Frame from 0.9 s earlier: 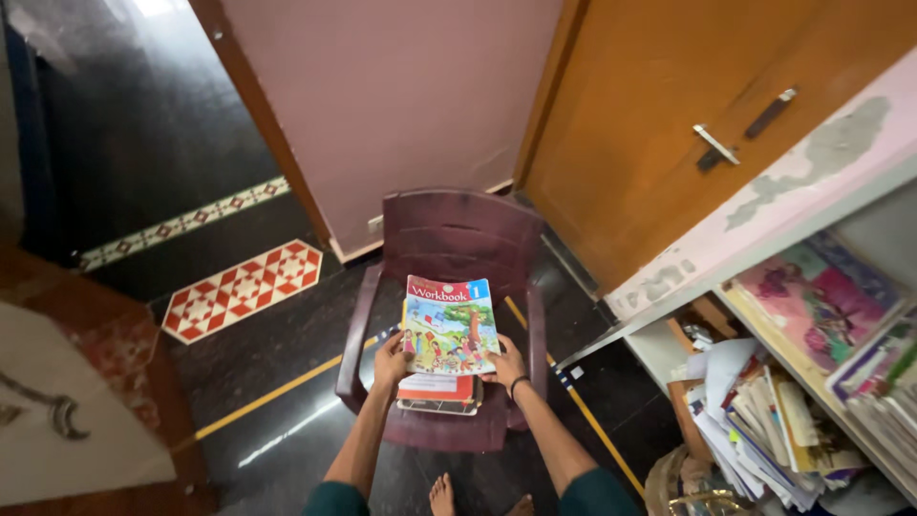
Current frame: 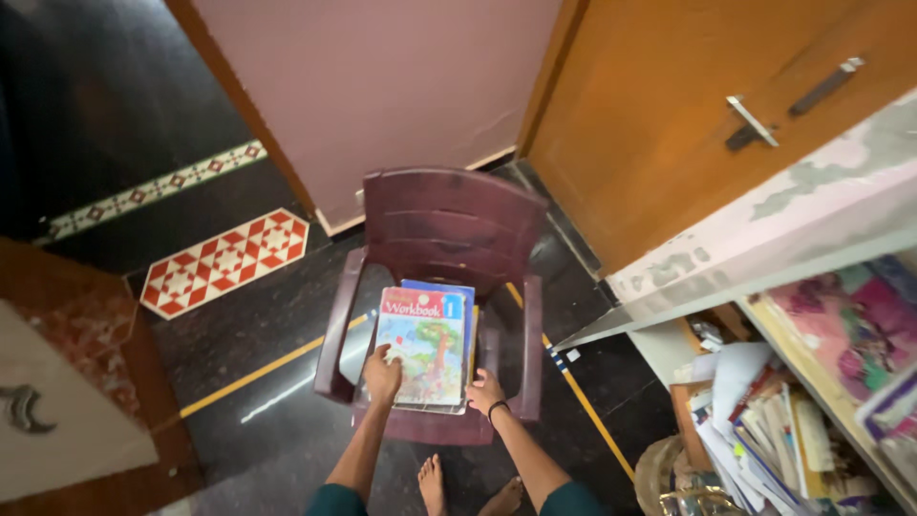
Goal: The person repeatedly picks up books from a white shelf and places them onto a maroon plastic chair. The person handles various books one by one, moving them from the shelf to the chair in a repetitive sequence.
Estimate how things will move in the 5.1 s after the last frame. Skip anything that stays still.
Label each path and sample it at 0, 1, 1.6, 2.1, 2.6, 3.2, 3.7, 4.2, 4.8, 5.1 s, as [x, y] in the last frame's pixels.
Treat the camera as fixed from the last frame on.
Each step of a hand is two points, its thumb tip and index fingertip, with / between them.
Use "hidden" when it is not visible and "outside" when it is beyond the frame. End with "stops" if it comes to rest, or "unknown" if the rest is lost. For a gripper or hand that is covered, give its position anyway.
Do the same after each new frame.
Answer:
illustrated Workbook 1: [424, 345] hidden hidden hidden [412, 324] [412, 324] [412, 324] [412, 324] hidden hidden
pink and purple Telugu textbook: [853, 327] [876, 328] [902, 344] [916, 346] outside [795, 412] [589, 395] [431, 356] [425, 352] [429, 364]
left hand: [399, 350]/[389, 335] [794, 333]/[788, 291] [811, 340]/[789, 296] [817, 315]/[794, 293] [789, 331]/[788, 311] [672, 376]/[677, 361] [501, 385]/[502, 366] [393, 387]/[388, 371] [384, 396]/[377, 377] [415, 385]/[409, 362]
right hand: [461, 384]/[474, 362] [813, 398]/[862, 391] [832, 429]/[866, 408] [827, 442]/[892, 425] [866, 442]/[909, 444] [757, 465]/[771, 455] [581, 444]/[591, 431] [464, 381]/[470, 365] [459, 395]/[460, 380] [471, 407]/[478, 392]

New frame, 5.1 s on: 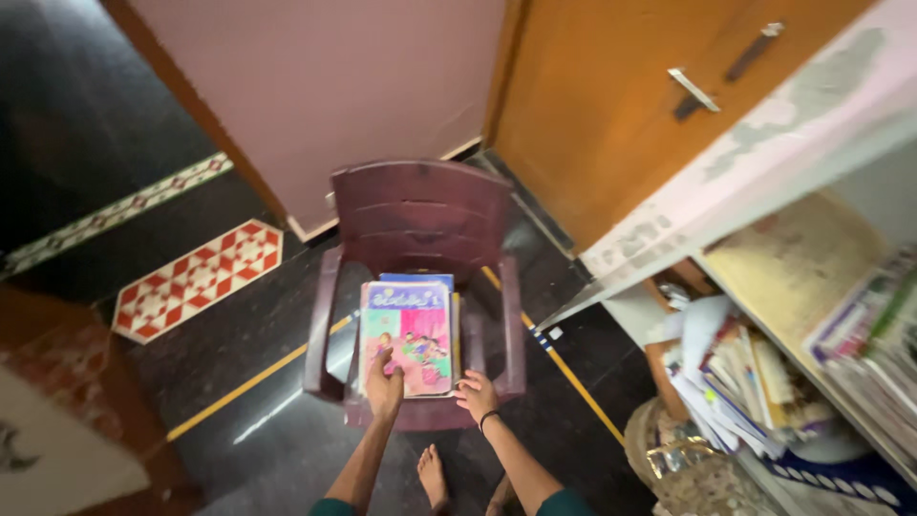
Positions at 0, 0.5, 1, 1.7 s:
pink and purple Telugu textbook: [407, 338] [436, 359] hidden hidden
left hand: [398, 363]/[389, 341] [662, 318]/[663, 301] outside outside
right hand: [457, 377]/[462, 362] [707, 362]/[705, 346] outside outside

